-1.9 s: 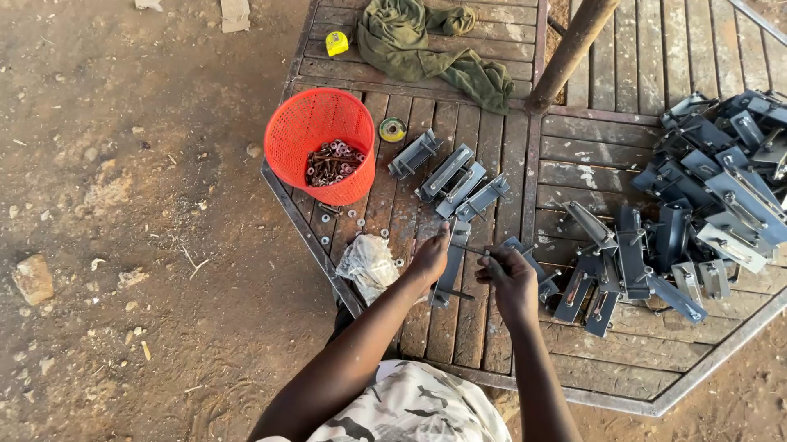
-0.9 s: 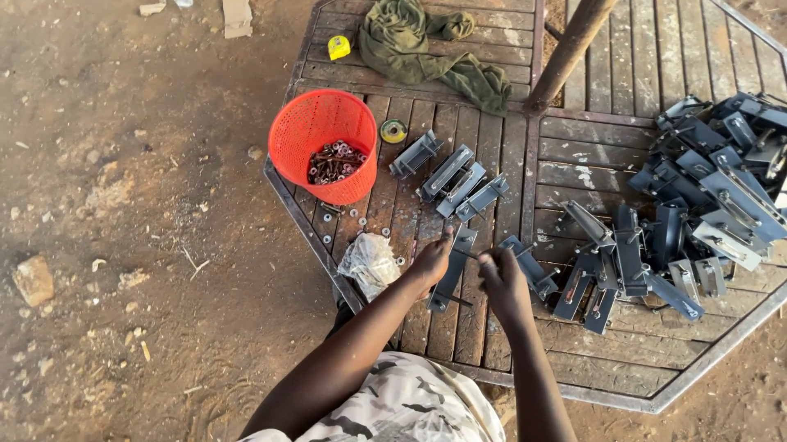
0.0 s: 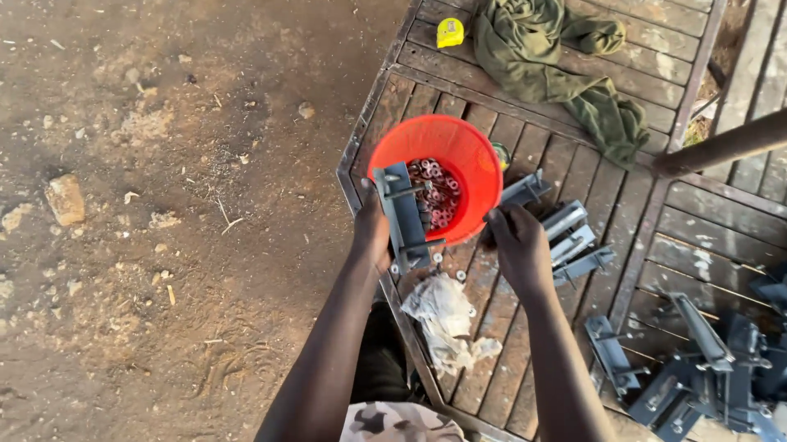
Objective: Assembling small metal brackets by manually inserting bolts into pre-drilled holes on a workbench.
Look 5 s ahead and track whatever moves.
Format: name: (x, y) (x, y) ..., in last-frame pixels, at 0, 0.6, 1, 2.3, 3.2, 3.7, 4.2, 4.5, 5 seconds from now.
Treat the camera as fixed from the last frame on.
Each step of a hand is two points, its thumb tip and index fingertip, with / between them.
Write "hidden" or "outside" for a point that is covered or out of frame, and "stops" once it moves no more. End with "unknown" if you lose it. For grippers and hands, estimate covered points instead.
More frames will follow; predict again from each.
grey metal bracket with bolts: (402, 216) (355, 138) (353, 142) stops
left hand: (365, 185)/(409, 192) (330, 86)/(353, 114) (328, 101)/(358, 121) (330, 115)/(369, 124) (320, 110)/(367, 126) stops
right hand: (495, 208)/(484, 227) (433, 171)/(434, 169) (433, 181)/(434, 182) (410, 203)/(403, 194) (407, 210)/(410, 212) (397, 217)/(402, 218) (406, 221)/(411, 221) (404, 203)/(407, 207) (404, 220)/(405, 216)

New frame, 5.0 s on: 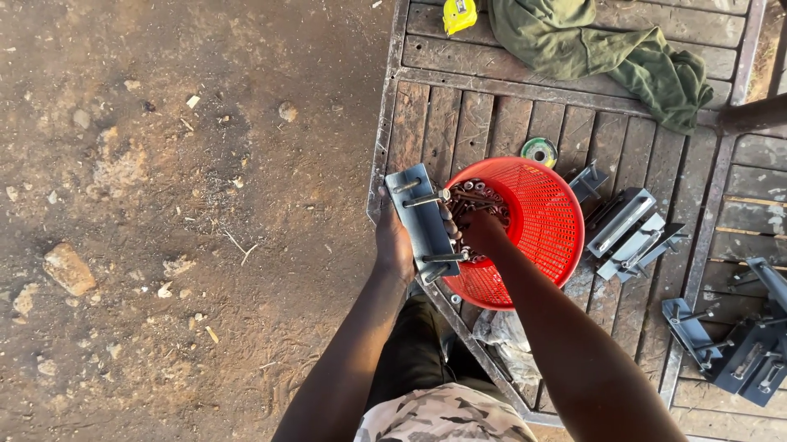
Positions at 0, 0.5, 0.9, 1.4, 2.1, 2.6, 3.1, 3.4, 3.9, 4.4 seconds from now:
grey metal bracket with bolts: (423, 222) (426, 223) (427, 223) (427, 224) (427, 224) (428, 224) (488, 240) (551, 262) (600, 328) (621, 365)
handful of small metal nuts: hidden hidden hidden hidden hidden hidden (536, 240) (587, 303) (632, 375) hidden
left hand: (377, 186)/(443, 203) (383, 188)/(445, 201) (383, 187)/(445, 200) (386, 188)/(447, 201) (398, 185)/(447, 193) (386, 186)/(446, 200) (484, 181)/(476, 201) (546, 202)/(571, 232) (617, 280)/(605, 297) (659, 331)/(622, 314)
right hand: (458, 232)/(457, 224) (464, 233)/(465, 233) (454, 238)/(459, 237) (472, 194)/(472, 199) (494, 215)/(487, 214) (479, 221)/(479, 221) (534, 237)/(529, 238) (591, 304)/(591, 307) (638, 378)/(627, 363) (676, 412)/(640, 428)

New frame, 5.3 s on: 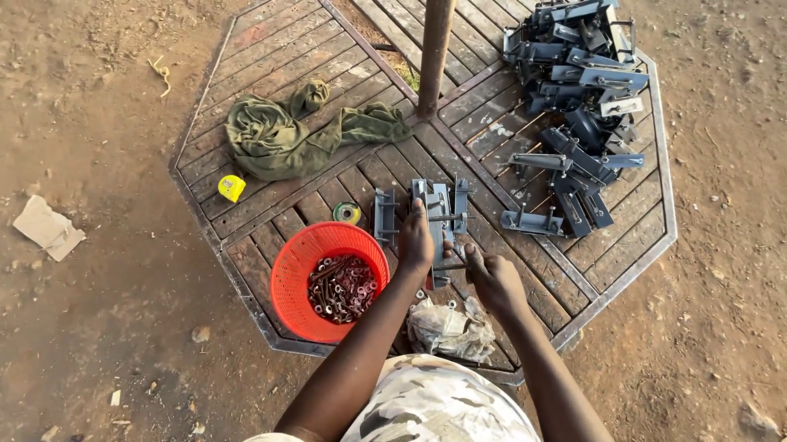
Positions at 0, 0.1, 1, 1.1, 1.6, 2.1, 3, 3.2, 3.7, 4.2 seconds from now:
grey metal bracket with bolts: (433, 233) (432, 233) (426, 232) (424, 233) (418, 235) (418, 238) (421, 239) (421, 239) (423, 243) (426, 243)
left hand: (408, 200)/(428, 215) (409, 200)/(423, 211) (405, 193)/(418, 199) (396, 195)/(418, 203) (389, 198)/(413, 214) (398, 197)/(416, 215) (402, 194)/(417, 214) (403, 196)/(418, 215) (408, 200)/(422, 221) (411, 198)/(424, 218)
right hand: (467, 245)/(466, 280) (463, 252)/(461, 254) (503, 231)/(466, 246) (508, 240)/(487, 245) (464, 259)/(458, 248) (444, 276)/(447, 262) (438, 270)/(442, 259) (443, 276)/(449, 261) (442, 278)/(451, 275) (453, 263)/(453, 277)

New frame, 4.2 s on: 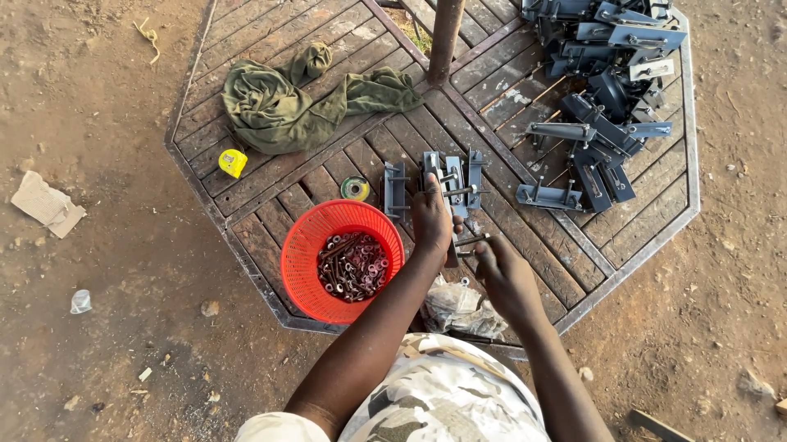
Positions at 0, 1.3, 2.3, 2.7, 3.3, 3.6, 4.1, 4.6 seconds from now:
grey metal bracket with bolts: (445, 222) (445, 220) (448, 219) (452, 224) (461, 231) (464, 235) (472, 235) (480, 232)
handful of small metal nuts: hidden hidden hidden hidden (528, 251) (538, 243) (529, 216) hidden
left hand: (430, 174)/(442, 195) (432, 173)/(443, 195) (440, 171)/(452, 195) (443, 176)/(454, 198) (461, 186)/(467, 210) (467, 189)/(470, 216) (476, 198)/(473, 223) (486, 190)/(480, 217)
right hand: (477, 245)/(476, 259) (467, 260)/(476, 250) (468, 257)/(481, 261) (517, 241)/(504, 242) (541, 228)/(522, 217) (551, 223)/(542, 202) (518, 223)/(528, 203) (509, 210)/(513, 194)

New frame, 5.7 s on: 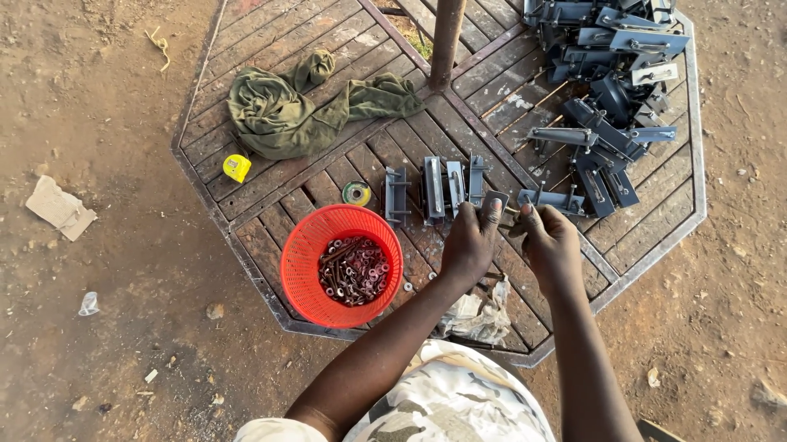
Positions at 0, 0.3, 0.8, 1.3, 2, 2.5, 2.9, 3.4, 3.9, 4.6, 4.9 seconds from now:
grey metal bracket with bolts: (488, 233) (487, 231) (487, 230) (488, 229) (491, 229) (491, 236) (503, 240) (497, 239) (536, 178) (542, 173) (542, 173)
left hand: (497, 201)/(487, 219) (491, 198)/(484, 217) (495, 198)/(483, 215) (497, 201)/(480, 211) (502, 208)/(483, 219) (500, 213)/(483, 224) (513, 217)/(499, 231) (509, 199)/(492, 219) (447, 165)/(432, 169) (429, 184)/(415, 186) (419, 176)/(412, 184)
right hand: (526, 207)/(518, 220) (521, 219)/(532, 209) (513, 219)/(522, 206) (516, 208)/(515, 212) (531, 207)/(522, 229) (512, 223)/(522, 229) (535, 219)/(538, 238) (511, 227)/(513, 230) (536, 193)/(547, 190) (551, 187)/(557, 186) (547, 209)/(548, 210)

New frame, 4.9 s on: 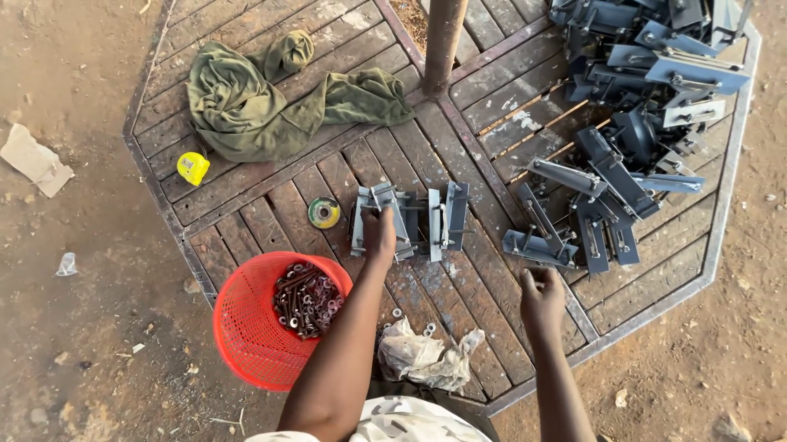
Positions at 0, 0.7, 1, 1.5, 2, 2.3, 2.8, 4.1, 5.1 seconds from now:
red plastic basket of nuts and bolts: (284, 320) (284, 320) (284, 320) (284, 320) (284, 320) (284, 320) (284, 320) (280, 322) (338, 300)
grey metal bracket with bolts: (392, 221) (386, 245) (405, 246) (430, 266) (428, 267) (430, 273) (430, 274) (236, 335) (250, 293)
handful of small metal nuts: hidden (448, 312) (432, 325) hidden hidden hidden hidden hidden hidden
left hand: (390, 210)/(383, 214) (348, 233)/(390, 241) (358, 243)/(390, 251) (395, 250)/(426, 255) (393, 250)/(419, 252) (396, 256)/(422, 262) (400, 258)/(424, 270) (191, 356)/(226, 331) (173, 287)/(215, 284)
right hand: (525, 273)/(527, 272) (447, 317)/(443, 295) (433, 321)/(432, 303) (435, 351)/(441, 330) (429, 357)/(431, 337) (437, 345)/(428, 350) (435, 339)/(431, 344) (321, 303)/(333, 314) (303, 285)/(316, 275)

